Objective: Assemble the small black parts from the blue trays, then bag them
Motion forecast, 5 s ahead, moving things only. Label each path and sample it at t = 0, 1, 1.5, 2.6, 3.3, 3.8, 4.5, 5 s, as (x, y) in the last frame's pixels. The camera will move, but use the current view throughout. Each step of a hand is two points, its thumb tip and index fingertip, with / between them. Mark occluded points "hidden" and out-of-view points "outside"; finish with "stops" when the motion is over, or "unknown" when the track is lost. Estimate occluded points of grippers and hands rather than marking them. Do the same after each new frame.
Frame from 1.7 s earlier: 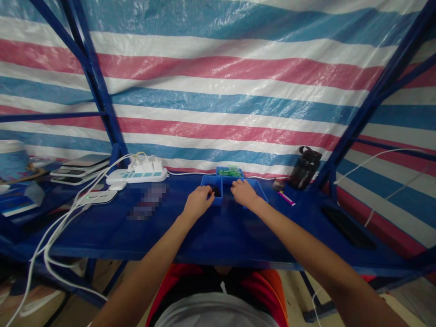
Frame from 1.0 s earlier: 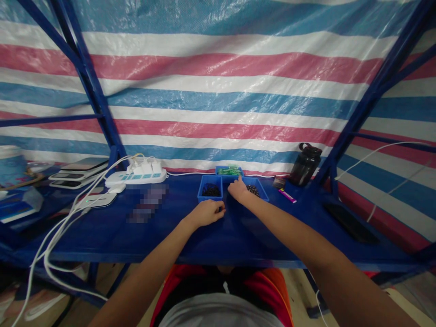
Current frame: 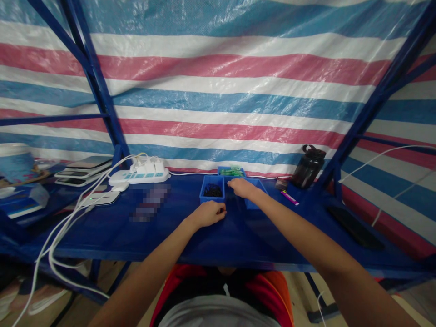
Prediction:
right hand: (236, 189)/(230, 189) (237, 216)/(231, 211) (235, 213)/(233, 210) (234, 211)/(234, 211) (234, 212)/(234, 212) (233, 212)/(234, 214) (235, 211)/(234, 213) (233, 213)/(234, 216)

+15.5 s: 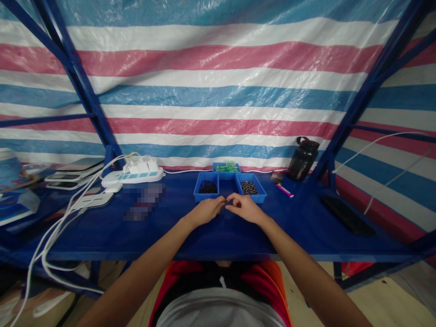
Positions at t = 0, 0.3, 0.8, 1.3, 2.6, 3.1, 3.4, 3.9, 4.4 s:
small black plastic parts: hidden hidden hidden hidden hidden (203, 190) (208, 190) (218, 208) (218, 206)
left hand: (223, 204)/(225, 207) (223, 203)/(224, 205) (228, 211)/(230, 206) (224, 204)/(226, 204) (217, 197)/(217, 198) (205, 190)/(205, 187) (210, 190)/(213, 188) (222, 209)/(223, 211) (224, 208)/(222, 210)
right hand: (226, 207)/(226, 204) (230, 202)/(228, 203) (228, 206)/(227, 209) (228, 204)/(226, 205) (239, 186)/(237, 186) (226, 182)/(225, 183) (225, 183)/(225, 184) (226, 195)/(222, 195) (226, 206)/(226, 205)

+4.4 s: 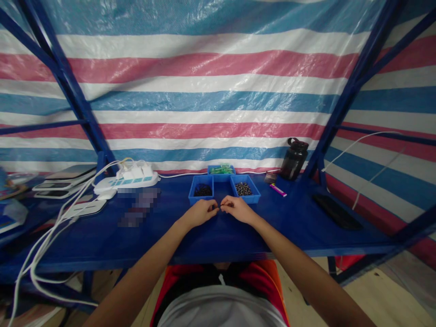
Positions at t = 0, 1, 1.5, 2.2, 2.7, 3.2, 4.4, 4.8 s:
right hand: (222, 208)/(221, 207) (223, 209)/(222, 207) (223, 207)/(223, 207) (223, 208)/(224, 212) stops

